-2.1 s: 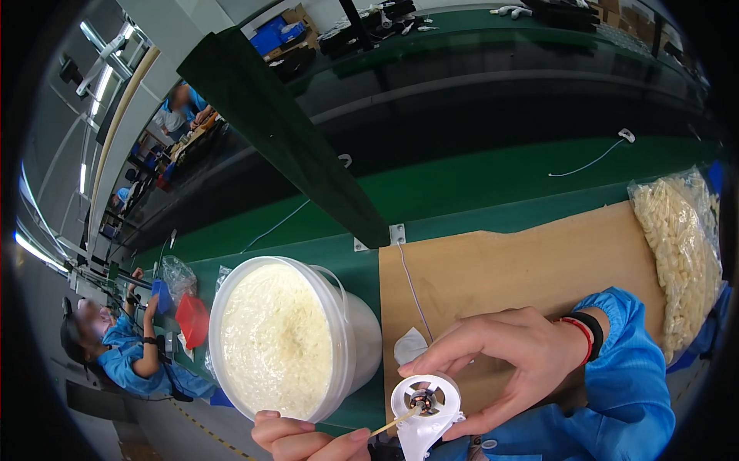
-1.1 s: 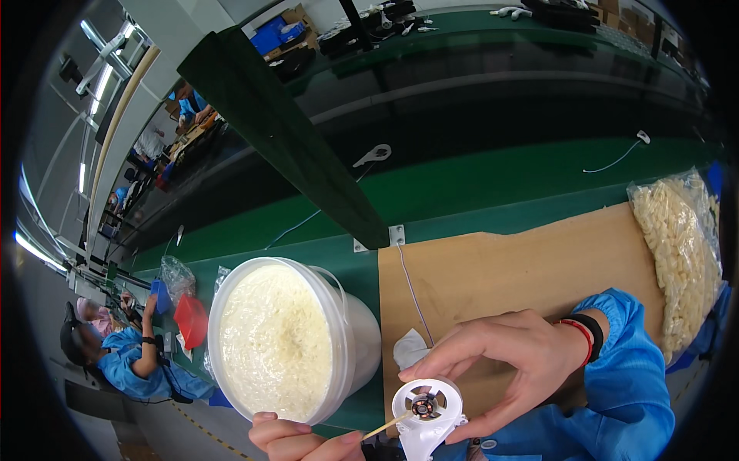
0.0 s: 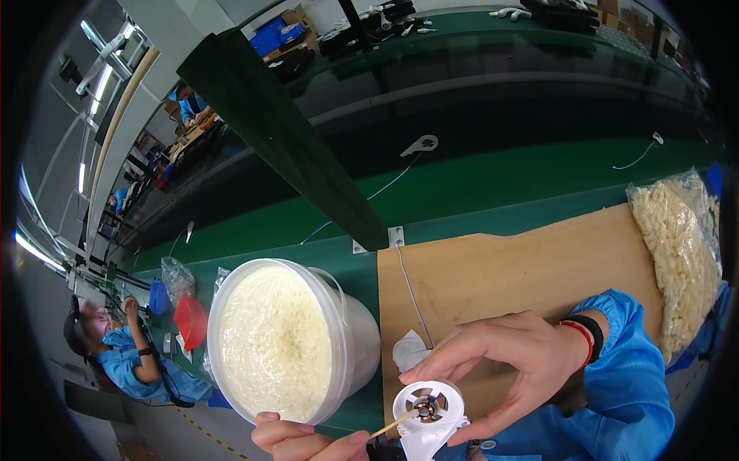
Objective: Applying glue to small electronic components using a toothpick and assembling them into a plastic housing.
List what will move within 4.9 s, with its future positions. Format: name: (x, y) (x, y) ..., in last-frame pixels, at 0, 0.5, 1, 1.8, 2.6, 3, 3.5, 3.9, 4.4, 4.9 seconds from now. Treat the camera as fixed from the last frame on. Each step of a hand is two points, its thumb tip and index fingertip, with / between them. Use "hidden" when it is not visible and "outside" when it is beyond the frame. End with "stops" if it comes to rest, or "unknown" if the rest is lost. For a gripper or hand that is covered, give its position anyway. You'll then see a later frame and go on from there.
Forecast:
wooden toothpick applicator: (391, 425) (342, 435) (339, 404) (396, 409) (424, 396) (422, 401) (428, 404) (427, 405) (367, 423) (296, 405)
white plastic motor housing with wire: (427, 420) (510, 115) (647, 148) stops
white plastic motor housing with wire: (421, 145) (421, 145) (421, 145) (428, 351) (447, 403) (451, 403) (454, 401) (454, 403) (477, 150) (564, 138)
left hand: (372, 432)/(355, 431) (321, 443)/(313, 440) (319, 415)/(311, 410) (368, 417)/(360, 410) (398, 402)/(393, 396) (392, 407)/(388, 406) (398, 406)/(392, 404) (397, 409)/(390, 406) (347, 426)/(336, 422) (282, 419)/(275, 415)
right hand: (451, 433)/(418, 364) (525, 133)/(531, 104) (518, 134)/(523, 112) (459, 340)/(445, 281) (463, 408)/(447, 354) (466, 413)/(446, 354) (467, 415)/(447, 356) (468, 416)/(448, 358) (507, 159)/(512, 121) (566, 138)/(583, 128)

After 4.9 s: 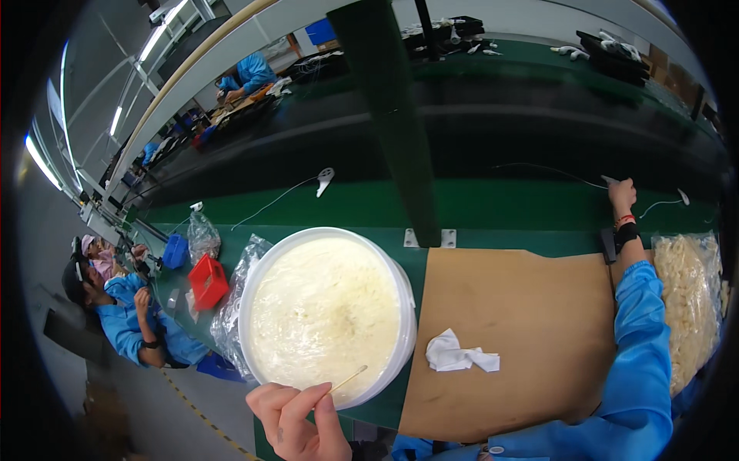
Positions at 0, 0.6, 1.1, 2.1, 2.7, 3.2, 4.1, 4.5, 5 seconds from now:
wooden toothpick applicator: (348, 379) (332, 375) (338, 375) (339, 382) (337, 385) (317, 399) (483, 380) (495, 379) (495, 380)
white plastic motor housing with wire: (610, 181) (632, 189) stops
white plastic motor housing with wire: (324, 180) (324, 180) (324, 180) (324, 180) (408, 168) (467, 162) (521, 350) (509, 375) (510, 377)
left hand: (325, 393)/(322, 387) (317, 395)/(313, 384) (325, 394)/(320, 386) (324, 395)/(319, 387) (317, 393)/(316, 386) (295, 408)/(295, 401) (450, 384)/(453, 377) (464, 384)/(465, 378) (463, 383)/(466, 376)
right hand: (610, 181)/(626, 175) (563, 188)/(558, 194) (566, 186)/(561, 192) unknown

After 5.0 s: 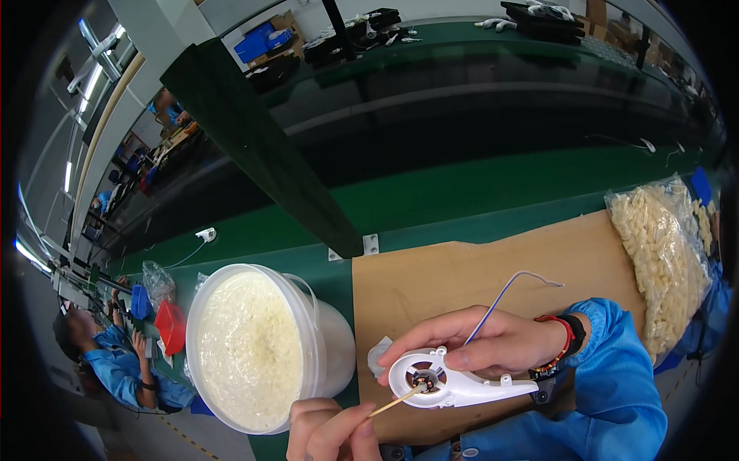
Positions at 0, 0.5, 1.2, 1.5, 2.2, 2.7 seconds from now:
wooden toothpick applicator: (396, 402) (399, 406) (370, 416) (316, 434) (258, 413) (254, 418)
white plastic motor housing with wire: (446, 383) (447, 386) (445, 327) (475, 118) (500, 134) (464, 148)
left hand: (361, 408)/(360, 402) (366, 413)/(363, 407) (340, 427)/(336, 416) (291, 445)/(288, 435) (244, 430)/(244, 423) (240, 430)/(237, 425)
right hand: (439, 364)/(379, 356) (439, 367)/(380, 360) (446, 277)/(397, 275) (483, 112)/(473, 113) (496, 141)/(505, 129) (368, 192)/(376, 169)

